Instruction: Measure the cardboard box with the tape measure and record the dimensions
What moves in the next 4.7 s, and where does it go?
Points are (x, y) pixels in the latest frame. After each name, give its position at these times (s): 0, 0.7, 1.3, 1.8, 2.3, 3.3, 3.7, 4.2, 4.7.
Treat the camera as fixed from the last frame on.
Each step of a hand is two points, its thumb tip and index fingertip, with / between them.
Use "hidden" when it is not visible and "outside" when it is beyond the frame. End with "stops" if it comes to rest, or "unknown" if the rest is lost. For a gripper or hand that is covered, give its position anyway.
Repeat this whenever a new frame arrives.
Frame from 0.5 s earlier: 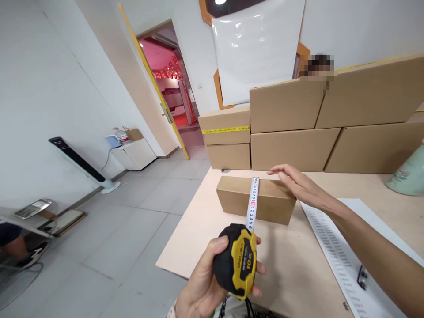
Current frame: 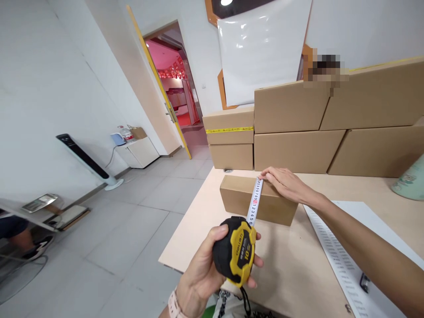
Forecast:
yellow and black tape measure: (235, 251) (245, 221) (244, 225) (245, 224) (239, 251) (232, 238) (228, 234) stops
black and clear pen: (366, 280) (366, 280) (366, 280) (366, 280) (366, 280) (366, 257) outside (418, 275) (407, 258)
left hand: (227, 226)/(251, 227) (240, 202)/(258, 204) (237, 208)/(256, 204) (237, 208)/(257, 204) (236, 289)/(258, 218) (227, 251)/(246, 223) outside/(369, 314) outside/(383, 286) outside/(381, 283)
right hand: (267, 174)/(261, 179) (266, 172)/(261, 176) (268, 172)/(260, 177) (268, 171)/(262, 178) (282, 192)/(277, 186) (360, 247)/(357, 245) (391, 250)/(396, 252) (354, 241)/(358, 251) (346, 239)/(363, 252)

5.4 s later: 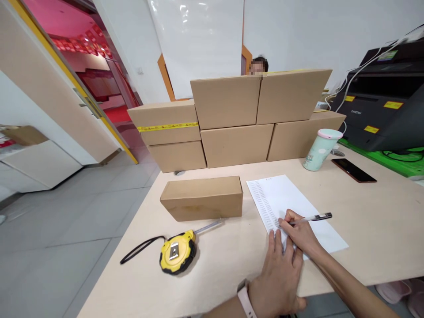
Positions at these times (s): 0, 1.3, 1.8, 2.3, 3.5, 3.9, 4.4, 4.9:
yellow and black tape measure: (178, 253) (178, 253) (178, 253) (178, 253) (178, 253) (178, 253) (178, 253) (187, 249)
small cardboard box with shipping label: (203, 198) (203, 198) (203, 198) (203, 198) (203, 198) (203, 198) (203, 198) (203, 208)
black and clear pen: (309, 219) (307, 219) (308, 218) (309, 218) (307, 218) (313, 227) (263, 282) (263, 282)
left hand: (315, 307)/(302, 245) (315, 303)/(301, 245) (315, 304)/(301, 245) (316, 305)/(301, 245) (317, 306)/(300, 246) (316, 306)/(300, 248) (237, 295)/(238, 253) (200, 259)/(197, 232)
right hand: (280, 218)/(290, 226) (281, 219)/(291, 226) (282, 219)/(292, 226) (283, 218)/(293, 225) (284, 219)/(294, 224) (287, 211)/(290, 216) (299, 216)/(290, 201) (221, 203)/(219, 181)

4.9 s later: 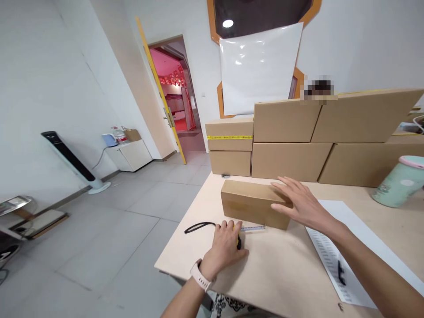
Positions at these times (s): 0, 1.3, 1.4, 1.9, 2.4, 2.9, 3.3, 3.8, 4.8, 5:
yellow and black tape measure: (233, 238) (235, 314) (243, 315) (263, 291) (270, 299) (272, 307) (268, 300) (197, 222) (199, 214) (198, 217)
small cardboard box with shipping label: (257, 204) (258, 233) stops
left hand: (246, 249)/(244, 226) outside/(266, 307) (260, 315)/(273, 301) (260, 279)/(271, 263) (275, 300)/(277, 280) (262, 291)/(275, 269) (262, 290)/(268, 255) (203, 210)/(213, 217) (206, 201)/(210, 204) (205, 203)/(209, 204)

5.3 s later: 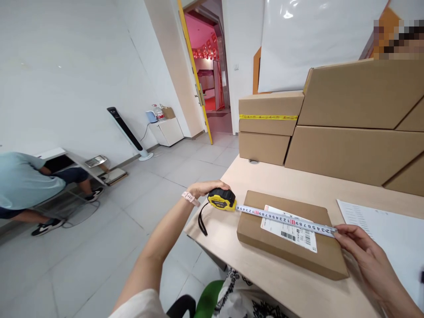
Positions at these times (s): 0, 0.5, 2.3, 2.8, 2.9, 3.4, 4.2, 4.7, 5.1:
yellow and black tape measure: (222, 200) (221, 199) hidden outside outside outside outside outside outside
right hand: (335, 231)/(336, 230) (335, 232)/(334, 230) (314, 188)/(309, 187) (290, 199)/(286, 198) (290, 200)/(286, 199) (290, 201)/(286, 200) stops

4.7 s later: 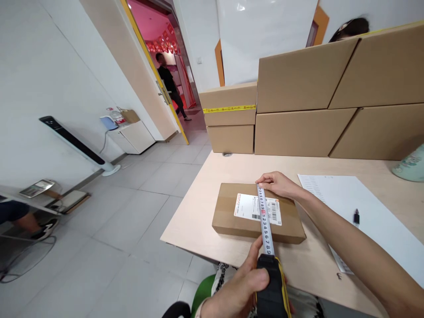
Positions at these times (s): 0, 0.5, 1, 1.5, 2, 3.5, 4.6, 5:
yellow and black tape measure: (271, 286) (266, 287) (266, 286) (230, 267) (202, 252) (238, 273) (245, 234) (251, 239)
small cardboard box with shipping label: (257, 212) (257, 212) (257, 212) (257, 212) (259, 210) (261, 193) stops
right hand: (258, 186)/(256, 187) (257, 186)/(256, 187) (257, 187)/(255, 189) (301, 187)/(291, 179) (295, 243)/(298, 216) (282, 167)/(267, 170) (274, 165)/(263, 176) (274, 165)/(262, 176)

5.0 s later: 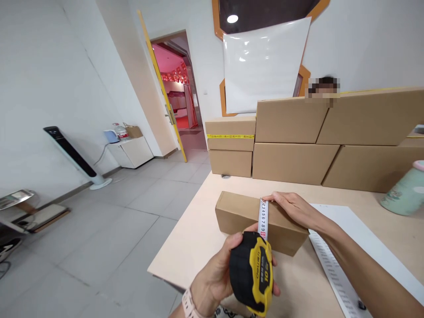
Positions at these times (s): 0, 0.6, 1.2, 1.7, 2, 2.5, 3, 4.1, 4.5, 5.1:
yellow and black tape measure: (252, 272) (251, 269) (253, 280) (246, 296) (247, 277) (235, 260) stops
black and clear pen: (362, 303) (362, 303) (362, 303) (362, 303) (362, 303) (382, 267) (419, 279) (402, 256) stops
left hand: (242, 232)/(268, 230) (242, 228)/(266, 225) (248, 257)/(266, 230) outside/(261, 273) (244, 300)/(259, 258) outside/(286, 273) outside/(375, 310) outside/(366, 298) outside/(364, 298) outside/(363, 297)
right hand: (272, 193)/(262, 202) (271, 193)/(262, 201) (277, 195)/(267, 201) (299, 291)/(290, 278) (324, 266)/(319, 262) (373, 254)/(361, 247) (375, 249)/(349, 244) (343, 252)/(362, 268) (345, 253)/(362, 267) (347, 254)/(363, 267)

